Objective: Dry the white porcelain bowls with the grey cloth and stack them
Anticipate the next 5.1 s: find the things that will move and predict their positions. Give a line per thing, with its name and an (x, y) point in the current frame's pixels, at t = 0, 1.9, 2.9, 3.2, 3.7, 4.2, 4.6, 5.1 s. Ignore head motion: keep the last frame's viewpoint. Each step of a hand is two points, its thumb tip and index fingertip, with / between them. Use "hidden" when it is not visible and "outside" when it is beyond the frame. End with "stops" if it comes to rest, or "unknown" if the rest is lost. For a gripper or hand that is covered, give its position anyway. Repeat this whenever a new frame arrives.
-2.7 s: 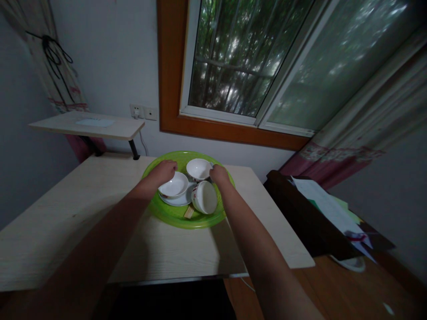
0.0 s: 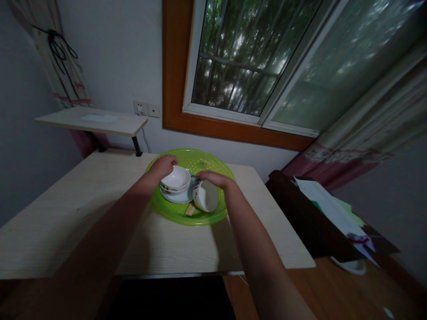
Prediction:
white porcelain bowl: (206, 196) (185, 164) (185, 161) (184, 162) (187, 162) (186, 160) (186, 163) (186, 159)
grey cloth: (196, 179) (203, 153) (187, 156) (184, 164) (190, 154) (183, 165) (185, 158) (187, 161)
right hand: (201, 179)/(193, 180) (204, 157)/(202, 148) (184, 177)/(185, 166) (181, 182)/(179, 175) (180, 179)/(182, 159) (185, 175)/(183, 174) (183, 178)/(175, 169) (182, 173)/(185, 166)

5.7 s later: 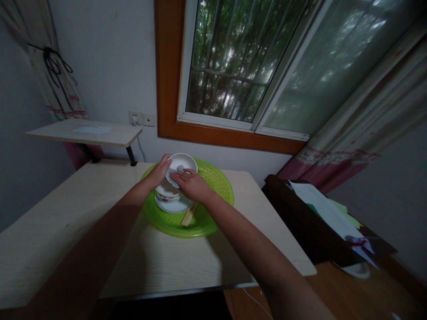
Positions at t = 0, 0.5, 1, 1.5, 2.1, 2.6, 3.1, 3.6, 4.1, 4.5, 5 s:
white porcelain bowl: (181, 170) (182, 170) (183, 166) (186, 168) (191, 167) (193, 167) (183, 166) (176, 167) (178, 166) (179, 170) (180, 171)
grey cloth: (179, 172) (178, 170) (188, 171) (195, 166) hidden hidden (189, 169) (180, 169) (176, 171) (179, 169) (184, 169)
left hand: (171, 160)/(175, 160) (172, 161)/(175, 160) (174, 159)/(177, 158) (180, 169)/(180, 156) (185, 180)/(184, 157) (185, 174)/(184, 159) (176, 162)/(178, 155) (173, 158)/(178, 158) (169, 155)/(171, 158) (172, 159)/(174, 161) (174, 160)/(175, 161)
right hand: (178, 186)/(171, 178) (176, 186)/(176, 172) (179, 179)/(186, 180) (190, 169)/(188, 172) (202, 158)/(196, 162) (202, 158)/(197, 161) (184, 176)/(186, 181) (184, 181)/(179, 179) (174, 189)/(174, 177) (171, 197)/(169, 177) (172, 188)/(180, 176)

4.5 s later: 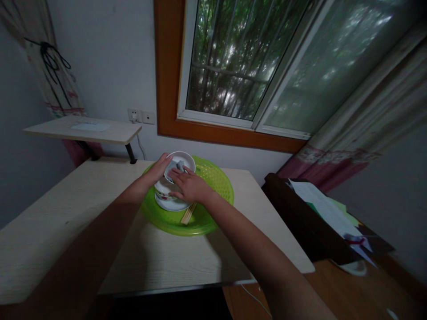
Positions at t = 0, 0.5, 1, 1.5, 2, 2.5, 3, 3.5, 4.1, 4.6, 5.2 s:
grey cloth: (179, 167) (184, 167) (174, 175) (183, 164) (173, 176) (183, 169) (183, 167) (170, 175) (175, 174) (181, 168) (175, 174)
left hand: (172, 157)/(173, 158) (174, 158)/(175, 159) (172, 158)/(173, 160) (171, 157)/(175, 158) (168, 156)/(170, 155) (171, 158)/(168, 151) (171, 157)/(172, 157) (166, 155)/(167, 154) (167, 159)/(169, 155) stops
right hand: (170, 195)/(168, 175) (171, 186)/(180, 174) (172, 187)/(174, 182) (178, 177)/(181, 169) (170, 193)/(171, 179) (184, 180)/(183, 179) (184, 177)/(184, 177) (169, 194)/(167, 179) (170, 191)/(174, 181) (179, 183)/(180, 177) (176, 189)/(174, 182)

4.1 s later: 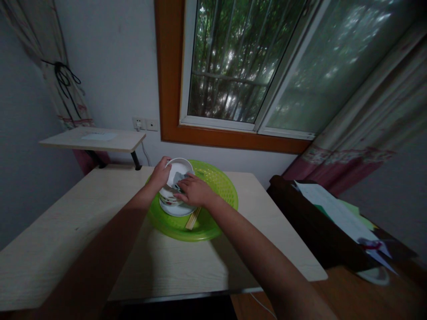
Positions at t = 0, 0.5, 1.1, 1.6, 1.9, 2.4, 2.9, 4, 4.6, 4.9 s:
grey cloth: (179, 180) (184, 173) (179, 179) (186, 172) (186, 173) (180, 178) (185, 173) (188, 168) (178, 179) (186, 175)
right hand: (175, 197)/(178, 186) (183, 188)/(184, 182) (180, 194)/(178, 187) (179, 187)/(184, 181) (182, 189)/(184, 183) (179, 193)/(176, 183) (184, 188)/(183, 182) (187, 182)/(187, 182) (173, 199)/(173, 185) (178, 188)/(182, 184)

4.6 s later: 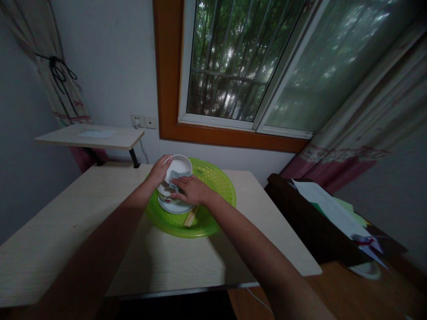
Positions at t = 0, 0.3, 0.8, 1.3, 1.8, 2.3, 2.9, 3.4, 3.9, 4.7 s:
grey cloth: (177, 177) (185, 172) (181, 175) (178, 173) (183, 172) (179, 176) (185, 166) (186, 164) (183, 166) (183, 169)
right hand: (172, 196)/(172, 182) (177, 186)/(180, 182) (173, 191)/(179, 184) (169, 198)/(170, 178) (175, 187)/(183, 176) (180, 187)/(182, 187) (187, 176)/(185, 172) (186, 177)/(183, 172) (180, 182)/(181, 176) (176, 184)/(182, 179)

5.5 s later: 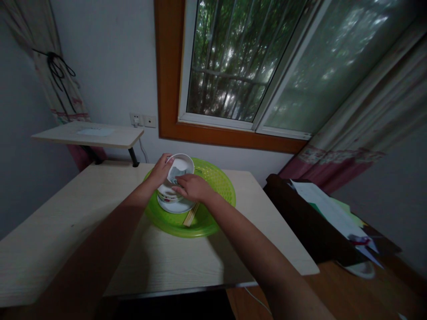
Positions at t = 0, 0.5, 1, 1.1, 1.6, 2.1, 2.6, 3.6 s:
grey cloth: (176, 174) (181, 172) (180, 174) (183, 169) (174, 174) (179, 171) (187, 167) (180, 170)
right hand: (173, 189)/(176, 181) (174, 188)/(179, 180) (176, 185)/(179, 182) (178, 182)/(182, 179) (173, 194)/(172, 179) (181, 182)/(176, 177) (184, 180)/(182, 176) (180, 185)/(175, 177)

